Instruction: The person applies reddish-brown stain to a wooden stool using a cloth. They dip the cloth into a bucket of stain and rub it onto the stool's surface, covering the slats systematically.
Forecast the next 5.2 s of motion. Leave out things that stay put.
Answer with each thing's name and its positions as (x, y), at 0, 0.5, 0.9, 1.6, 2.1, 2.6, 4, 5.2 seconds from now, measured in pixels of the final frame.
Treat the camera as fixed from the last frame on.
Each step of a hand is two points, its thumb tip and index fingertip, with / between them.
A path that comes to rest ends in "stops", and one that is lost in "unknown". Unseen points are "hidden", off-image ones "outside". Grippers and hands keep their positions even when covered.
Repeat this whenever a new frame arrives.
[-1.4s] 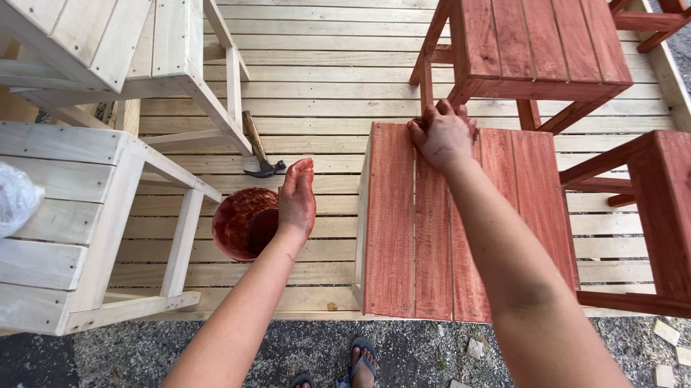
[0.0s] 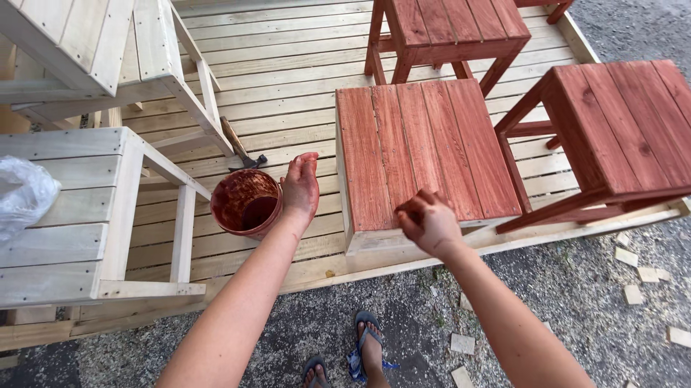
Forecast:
stain-soaked cloth: (411, 209) (419, 93) (401, 98) (419, 178) (435, 227) (469, 122) (460, 170) (277, 200)
left hand: (305, 156)/(315, 156) (291, 146)/(296, 145) (290, 146)/(297, 144) (320, 157)/(325, 157) (323, 160)/(329, 160) (308, 147)/(314, 146) (316, 161)/(325, 161) (217, 199)/(216, 190)
right hand: (403, 217)/(402, 213) (413, 90)/(417, 80) (394, 102)/(403, 98) (414, 194)/(422, 187) (432, 242)/(442, 236) (466, 114)/(474, 115) (456, 185)/(462, 179) (278, 190)/(269, 186)

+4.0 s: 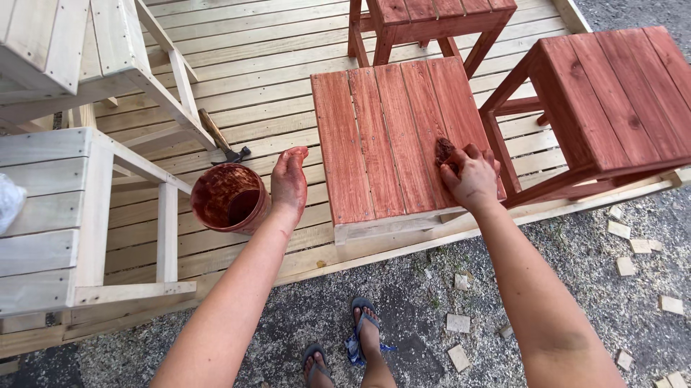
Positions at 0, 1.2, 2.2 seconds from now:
stain-soaked cloth: (446, 153) (255, 196) hidden
left hand: (297, 151)/(306, 151) (197, 196)/(196, 187) (218, 205)/(223, 204)
right hand: (442, 169)/(449, 162) (254, 185)/(246, 182) (262, 220)/(261, 213)

